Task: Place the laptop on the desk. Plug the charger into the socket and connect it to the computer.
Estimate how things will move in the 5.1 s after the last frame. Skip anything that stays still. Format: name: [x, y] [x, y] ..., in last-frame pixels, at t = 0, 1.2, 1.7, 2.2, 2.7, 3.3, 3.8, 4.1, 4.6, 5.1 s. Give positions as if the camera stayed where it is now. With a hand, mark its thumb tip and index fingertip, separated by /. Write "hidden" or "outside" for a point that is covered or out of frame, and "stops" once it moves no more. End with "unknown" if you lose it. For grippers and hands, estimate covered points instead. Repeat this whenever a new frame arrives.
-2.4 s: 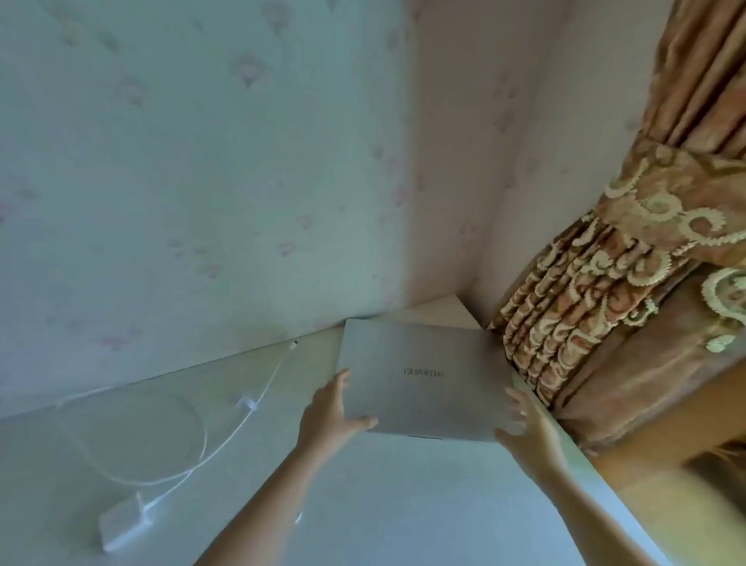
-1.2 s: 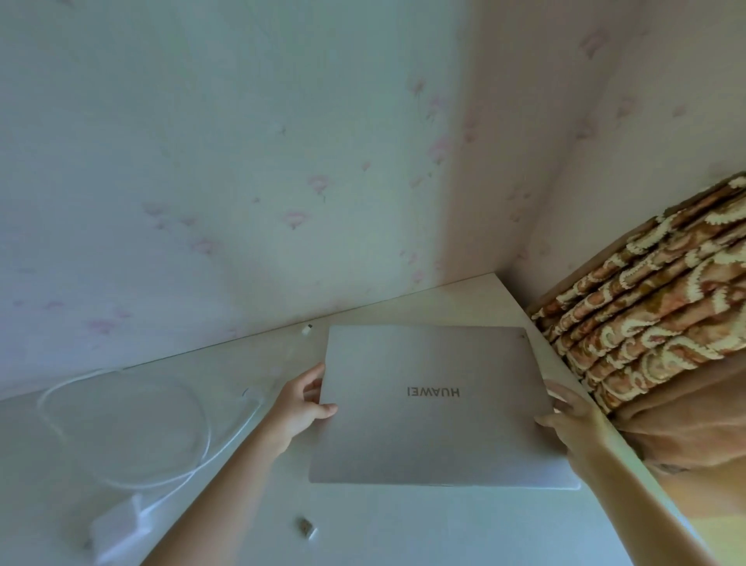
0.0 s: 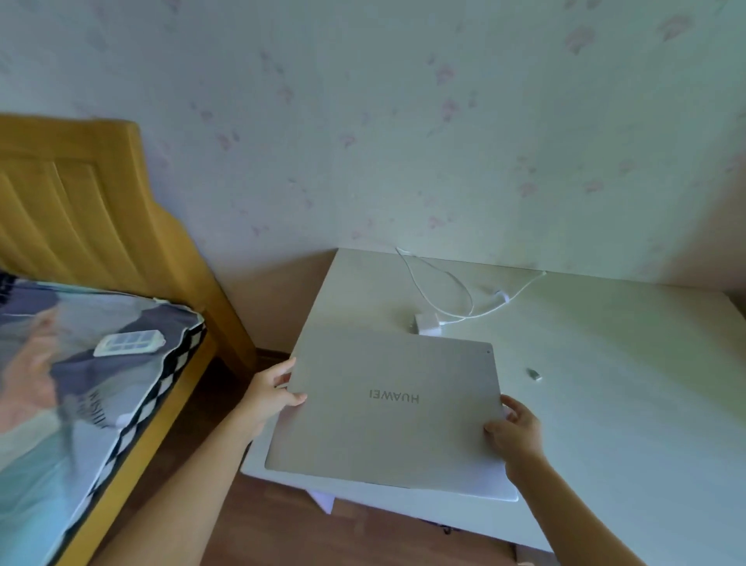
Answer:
white charger with cable: [428, 324] [428, 324] [428, 324] [410, 334] [361, 320] [194, 327] [120, 317] [130, 312] [145, 337] [142, 339]
left hand: [305, 399]/[297, 361] [360, 354]/[358, 320] [381, 351]/[381, 320] [381, 351]/[382, 319] [338, 348]/[327, 316] [185, 351]/[173, 324] [93, 364]/[81, 336] [102, 356]/[92, 330] [131, 370]/[135, 345] [135, 371]/[138, 344]
right hand: [494, 433]/[495, 401] [434, 367]/[444, 340] [423, 335]/[415, 309] [420, 338]/[408, 316] [360, 336]/[358, 307] [184, 345]/[193, 310] [118, 315]/[122, 310] [123, 314]/[133, 307] [138, 340]/[143, 335] [135, 337]/[140, 337]

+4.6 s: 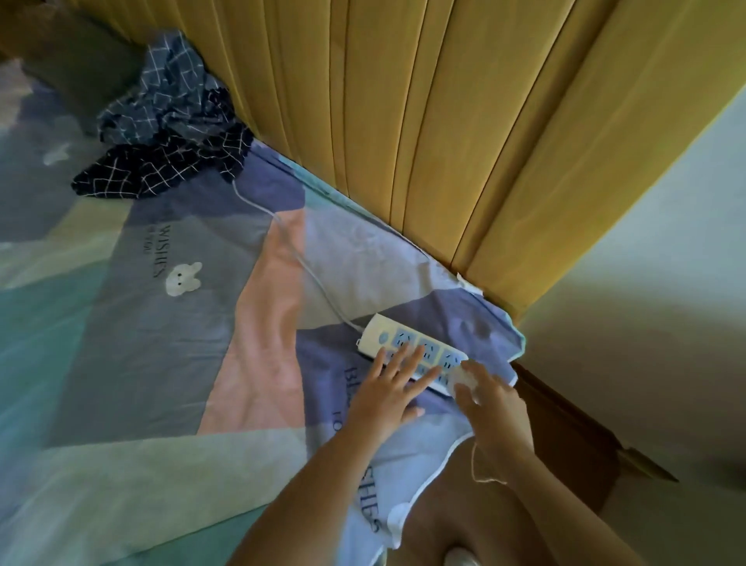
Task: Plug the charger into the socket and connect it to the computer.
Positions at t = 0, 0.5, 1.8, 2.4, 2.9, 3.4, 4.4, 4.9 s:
white charger with cable: [463, 378] [438, 367] [439, 361] [456, 386] [459, 401] [656, 494] hidden hidden
left hand: [419, 419]/[430, 370] [417, 413]/[427, 362] [402, 418]/[418, 371] [441, 399]/[453, 382] [434, 387]/[448, 372] outside unknown
right hand: [456, 386]/[459, 370] [444, 366]/[447, 366] [435, 363]/[443, 362] [459, 454]/[457, 392] [489, 491]/[496, 419] outside unknown

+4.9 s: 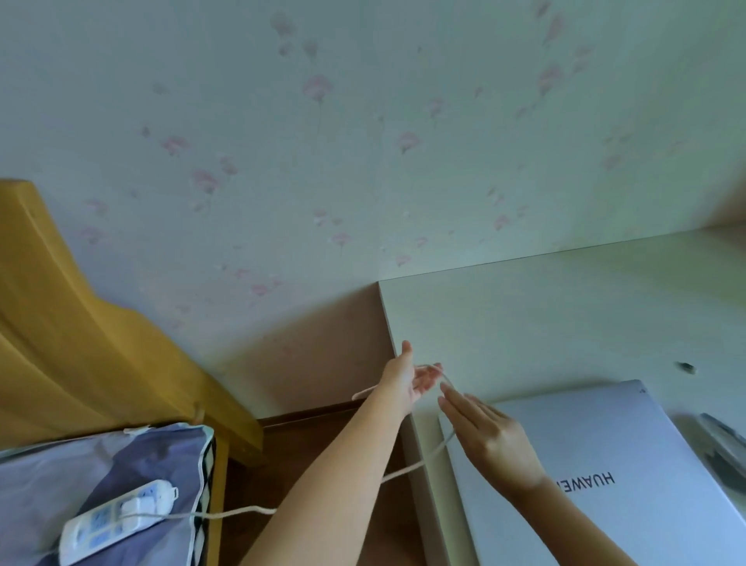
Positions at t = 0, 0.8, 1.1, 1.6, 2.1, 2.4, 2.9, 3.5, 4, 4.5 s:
silver Huawei laptop: [589, 484] [589, 484] [589, 484] [589, 484] [589, 484] [589, 484] [602, 501] [614, 502] [606, 499] [598, 494]
white charger with cable: [402, 467] [411, 403] [402, 426] [441, 389] [359, 443] [358, 444] [358, 441] [367, 433] [365, 432] [371, 435]
left hand: [410, 342]/[428, 364] [408, 411]/[417, 408] [399, 360]/[404, 343] [445, 390]/[448, 378] [426, 419]/[433, 411] [429, 426]/[432, 419] [431, 426]/[433, 420] [441, 416]/[448, 411] stops
right hand: [469, 413]/[447, 398] [430, 321]/[443, 295] [435, 354]/[419, 355] [437, 426]/[442, 385] [442, 451]/[447, 404] [442, 453]/[454, 406] [441, 441]/[444, 413] [459, 428]/[459, 403] [454, 428]/[456, 403] [452, 424]/[455, 401]

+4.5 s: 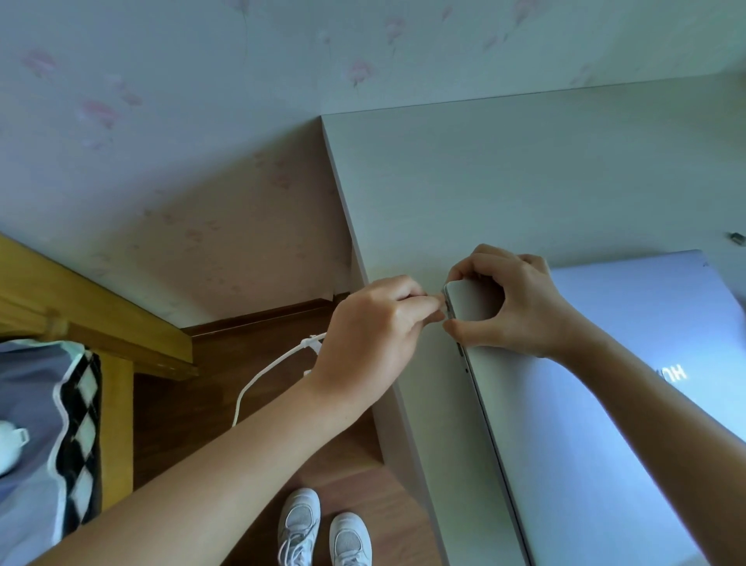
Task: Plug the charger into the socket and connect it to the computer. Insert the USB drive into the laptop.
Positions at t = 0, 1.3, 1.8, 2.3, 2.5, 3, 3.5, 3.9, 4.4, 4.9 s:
silver Huawei laptop: [635, 403] [616, 395] [616, 395] [616, 395] [616, 395] [616, 395] [616, 395] [616, 395] [618, 392] [612, 386]
small USB drive: [737, 238] [737, 238] [737, 238] [737, 238] [737, 238] [737, 238] [694, 264] [725, 276] [735, 279] [724, 269]
left hand: [428, 306]/[438, 303] [545, 315]/[546, 269] [578, 314]/[563, 272] [684, 328]/[657, 286] outside/[712, 280] [740, 302]/[714, 263] [726, 298]/[707, 270] [714, 255]/[691, 248] [703, 229]/[695, 270] [697, 205]/[686, 247]
right hand: [448, 321]/[450, 287] [565, 318]/[557, 279] [613, 332]/[610, 300] [702, 313]/[690, 279] outside/[740, 259] outside [740, 275]/[708, 258] outside outside outside

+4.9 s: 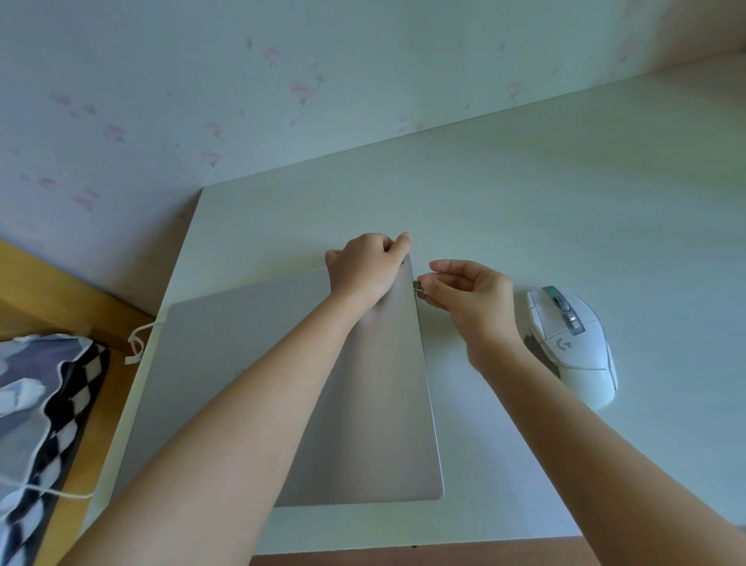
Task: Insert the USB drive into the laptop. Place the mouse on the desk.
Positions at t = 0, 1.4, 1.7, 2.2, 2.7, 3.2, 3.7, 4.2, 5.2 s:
white wireless mouse: [572, 344] [572, 344] [572, 344] [572, 344] [572, 344] [536, 322] [555, 167] [509, 17] [475, 326]
left hand: [401, 229]/[382, 267] [405, 321]/[400, 285] [394, 319]/[400, 282] [395, 317]/[400, 285] [429, 340]/[420, 299] [455, 333]/[425, 285] [526, 152]/[456, 66] [534, 10]/outside [395, 366]/[395, 318]
right hand: [427, 280]/[433, 266] [424, 323]/[429, 283] [405, 330]/[410, 291] [404, 330]/[416, 289] [534, 367]/[541, 310] [522, 321]/[524, 289] [566, 161]/[472, 137] outside/[449, 9] [469, 384]/[468, 340]

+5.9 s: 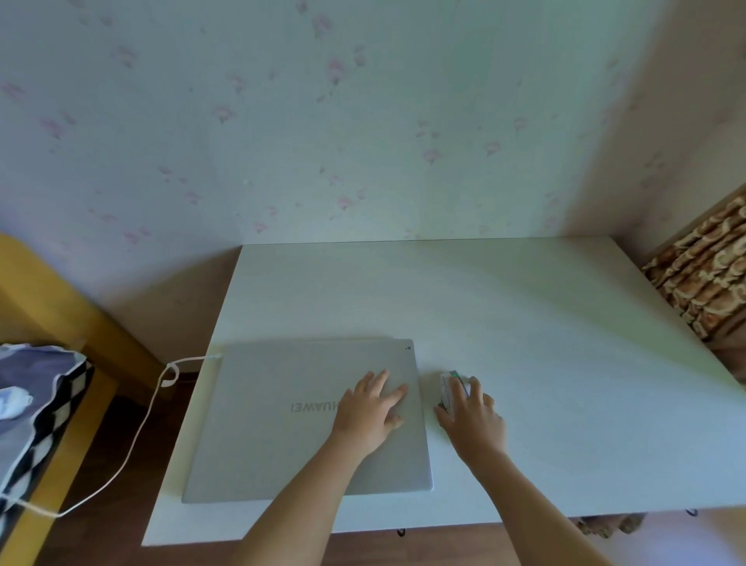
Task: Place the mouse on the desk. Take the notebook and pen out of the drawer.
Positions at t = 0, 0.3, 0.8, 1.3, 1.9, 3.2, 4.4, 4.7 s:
white wireless mouse: [456, 394] [465, 418] [465, 418] [465, 418] [465, 418] hidden hidden hidden
left hand: [400, 414]/[403, 383] [411, 392]/[411, 366] [561, 409]/[557, 369] [643, 471]/[641, 416] outside unknown
right hand: [439, 404]/[453, 376] [470, 389]/[472, 372] [639, 445]/[637, 401] outside outside unknown

